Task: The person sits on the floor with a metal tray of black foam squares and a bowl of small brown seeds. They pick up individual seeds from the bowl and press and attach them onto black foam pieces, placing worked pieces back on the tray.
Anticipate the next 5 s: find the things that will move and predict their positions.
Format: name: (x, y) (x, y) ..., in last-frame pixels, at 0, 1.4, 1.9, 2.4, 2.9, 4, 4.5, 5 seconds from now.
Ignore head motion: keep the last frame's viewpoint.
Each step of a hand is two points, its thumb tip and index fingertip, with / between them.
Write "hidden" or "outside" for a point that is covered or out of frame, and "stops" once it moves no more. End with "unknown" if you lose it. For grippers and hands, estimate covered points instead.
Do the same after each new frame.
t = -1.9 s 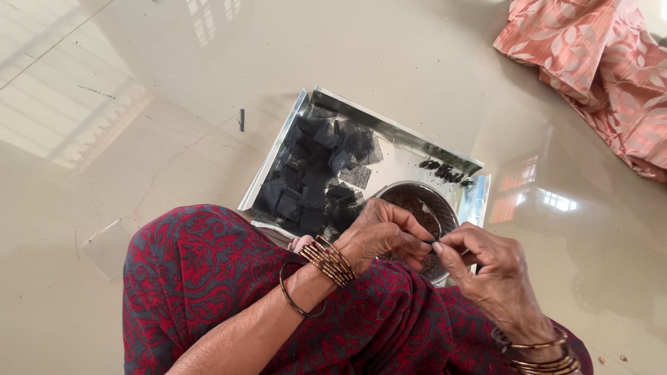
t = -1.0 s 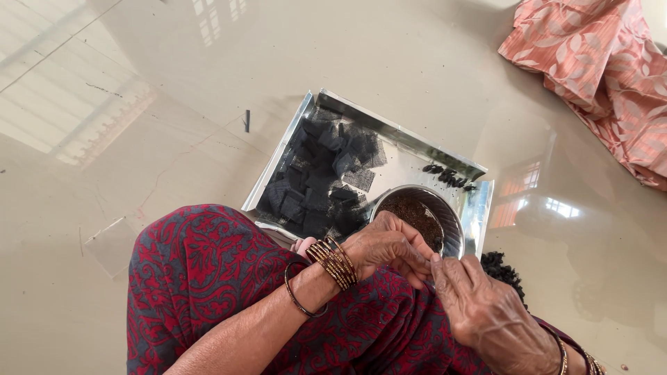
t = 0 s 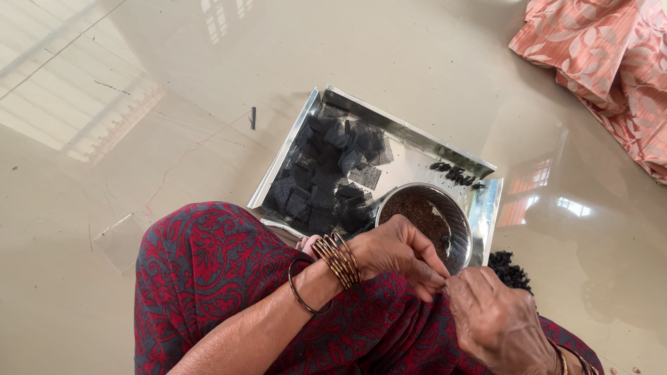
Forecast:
left hand: (437, 278)/(440, 277) (432, 302)/(437, 304) (433, 293)/(441, 296) (431, 289)/(436, 283) (434, 298)/(434, 303) (434, 319)/(453, 291) (433, 299)/(435, 305) (431, 329)/(430, 331)
right hand: (456, 297)/(453, 276) (468, 320)/(453, 293) (456, 301)/(457, 307) (457, 291)/(457, 291) (463, 325)/(450, 295) (475, 296)/(470, 306) (471, 332)/(445, 293) (478, 349)/(447, 316)

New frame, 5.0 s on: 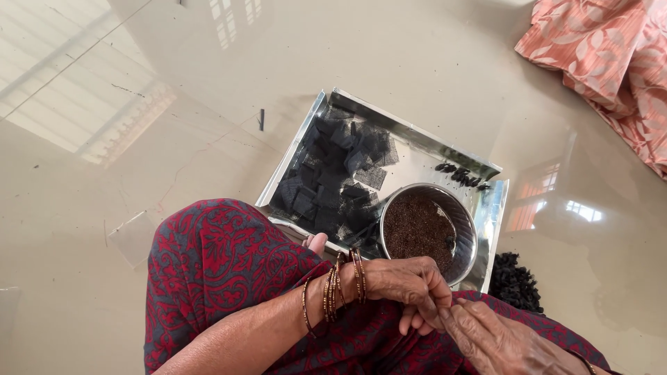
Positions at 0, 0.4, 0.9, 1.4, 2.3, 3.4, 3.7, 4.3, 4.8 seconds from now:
small black mesh bundle: hidden hidden hidden hidden hidden (469, 313) (470, 319) (472, 331) (474, 340)
left hand: (438, 325)/(437, 327) (434, 324)/(437, 327) (431, 315)/(456, 283) (456, 321)/(462, 301) (442, 321)/(450, 327) (458, 310)/(459, 306) (467, 330)/(465, 325) (452, 352)/(481, 355) (472, 345)/(480, 339)
right hand: (484, 347)/(454, 314) (474, 348)/(458, 323) (469, 289)/(460, 298) (484, 305)/(467, 299) (475, 361)/(460, 321) (470, 318)/(478, 313) (466, 321)/(462, 333) (465, 341)/(469, 359) (483, 336)/(476, 355)

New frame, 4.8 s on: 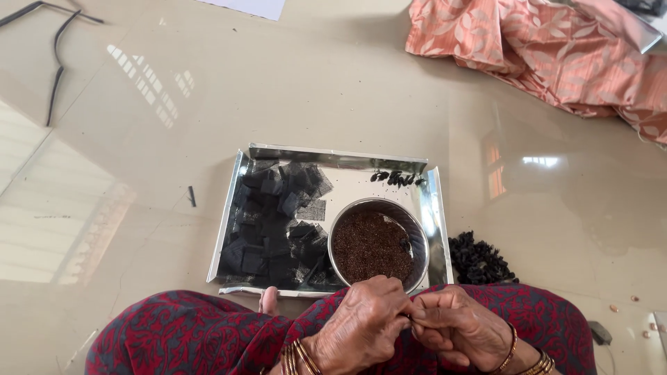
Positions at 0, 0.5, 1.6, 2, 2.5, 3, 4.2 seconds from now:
black mesh square: (312, 210) (312, 210) (312, 210) (312, 210) hidden hidden (365, 230)
left hand: (404, 324)/(407, 316) (415, 219)/(412, 222) (405, 191)/(408, 183) (293, 219)/(292, 223) (307, 214)/(308, 214) (316, 217)/(316, 212) (347, 230)/(349, 224)
right hand: (419, 310)/(421, 330) (489, 216)/(487, 231) (473, 213)/(466, 223) (467, 220)/(462, 232) (400, 251)/(404, 258) (371, 283)/(380, 265) (379, 229)/(378, 229)

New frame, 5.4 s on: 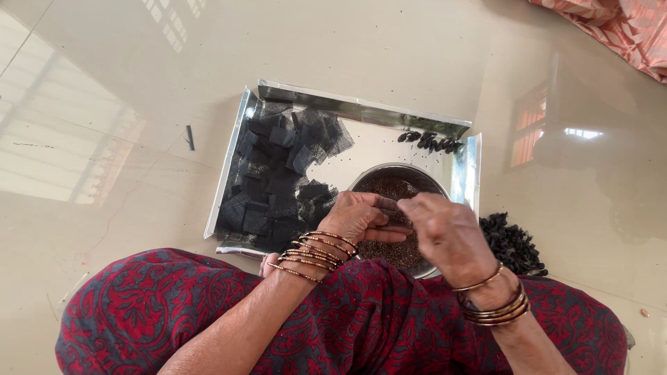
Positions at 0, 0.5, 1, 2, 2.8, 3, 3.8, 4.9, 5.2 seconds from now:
black mesh square: (392, 213) (395, 215) (398, 228) (399, 230) (402, 231) (403, 229) (401, 220) (408, 211) (406, 207)
pinch of brown seeds: (399, 209) (396, 219) (397, 229) (399, 232) (402, 232) (403, 231) hidden hidden hidden
left hand: (386, 216)/(399, 210) (383, 215)/(395, 216) (385, 222)/(392, 229) (390, 224)/(392, 225) (388, 221)/(392, 221) (387, 219)/(392, 218) (378, 213)/(386, 210) (394, 206)/(393, 202) (391, 203)/(390, 201)
right hand: (420, 219)/(404, 207) (429, 217)/(416, 226) (414, 229)/(412, 232) (412, 230)/(406, 226) (419, 230)/(413, 227) (423, 229)/(415, 221) (426, 223)/(418, 217) (426, 218)/(430, 214) (422, 227)/(417, 209)

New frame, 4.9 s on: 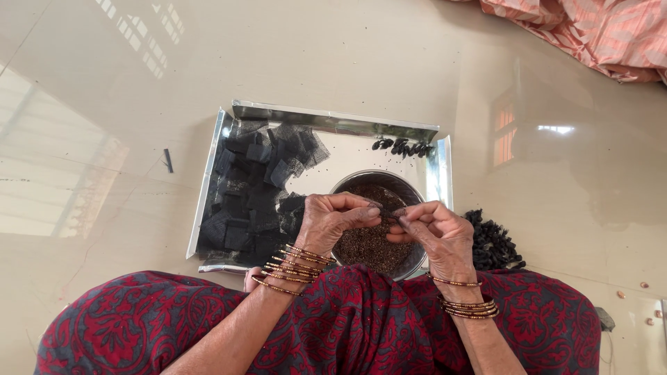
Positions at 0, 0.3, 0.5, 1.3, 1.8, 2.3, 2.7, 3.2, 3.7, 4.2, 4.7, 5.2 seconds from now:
black mesh square: (388, 214) (385, 210) (386, 211) (392, 213) (387, 224) (375, 223) (374, 224) (373, 221) (376, 226) (374, 227) (371, 230) (379, 221)
left hand: (371, 210)/(371, 206) (368, 207)/(368, 205) (371, 209)/(370, 206) (374, 213)/(367, 205) (377, 229)/(379, 219) (366, 219)/(369, 217) (365, 225)/(369, 222) (367, 224)/(366, 217) (368, 227)/(369, 223) (368, 229)/(370, 227) (363, 224)/(365, 221) (375, 218)/(385, 214)
right hand: (405, 220)/(408, 215) (400, 229)/(394, 211) (404, 217)/(398, 213) (410, 216)/(411, 214) (398, 228)/(395, 219) (381, 230)/(379, 223) (378, 231)/(378, 211) (382, 226)/(376, 220) (390, 227)/(380, 221) (384, 232)/(376, 223) (373, 243)/(374, 235) (380, 226)/(377, 222)

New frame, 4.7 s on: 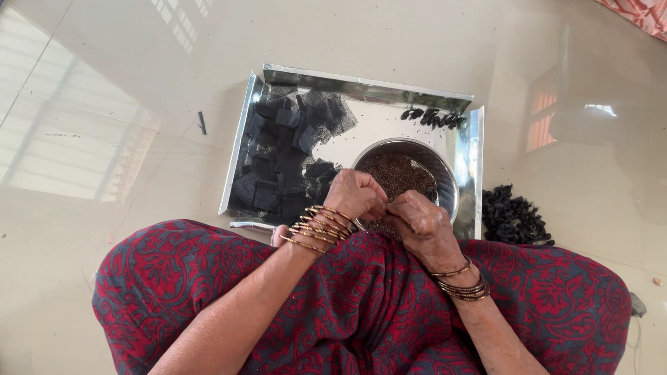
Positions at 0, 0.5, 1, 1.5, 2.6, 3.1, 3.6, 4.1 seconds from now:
black mesh square: (387, 207) (394, 199) (402, 199) (405, 193) (410, 214) (417, 213) (429, 208) (427, 204)
left hand: (380, 202)/(382, 200) (391, 198)/(401, 194) (394, 197)/(400, 195) (396, 191)/(398, 194) (403, 210)/(404, 208) (408, 220)/(414, 210) (415, 205)/(414, 205) (413, 198)/(412, 201)
right hand: (388, 219)/(389, 211) (395, 202)/(392, 198) (404, 198)/(405, 197) (408, 194)/(410, 190) (429, 236)/(413, 210) (430, 231)/(427, 214) (435, 210)/(438, 214) (432, 221)/(423, 194)

